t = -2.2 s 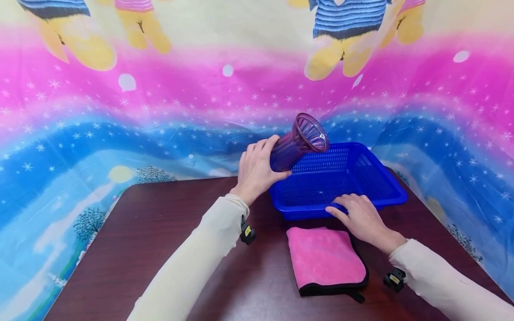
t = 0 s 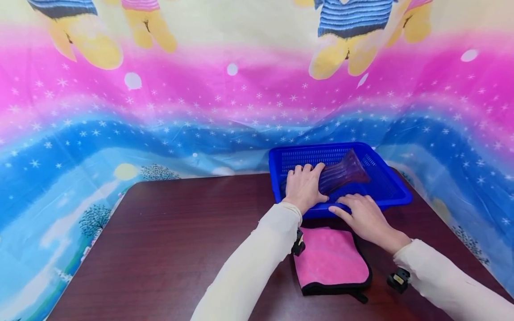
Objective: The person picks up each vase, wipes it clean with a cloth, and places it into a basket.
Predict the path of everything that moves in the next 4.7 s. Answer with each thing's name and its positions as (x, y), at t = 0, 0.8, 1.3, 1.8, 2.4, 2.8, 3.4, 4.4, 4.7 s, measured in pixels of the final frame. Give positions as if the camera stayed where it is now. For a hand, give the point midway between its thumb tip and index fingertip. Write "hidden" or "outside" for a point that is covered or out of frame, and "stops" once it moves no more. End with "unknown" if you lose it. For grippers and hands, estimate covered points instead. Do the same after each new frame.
purple glass vase: (333, 177) (328, 185) (328, 187) stops
left hand: (330, 181) (328, 188) (327, 190) (327, 190) (329, 192) (329, 192) (328, 190) (323, 186) (320, 185)

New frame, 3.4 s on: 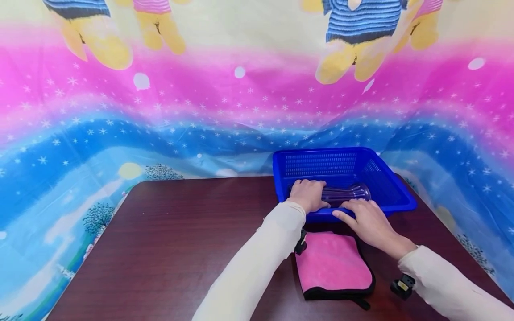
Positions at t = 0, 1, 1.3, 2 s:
left hand: (332, 194) (327, 189) (325, 189) (314, 186)

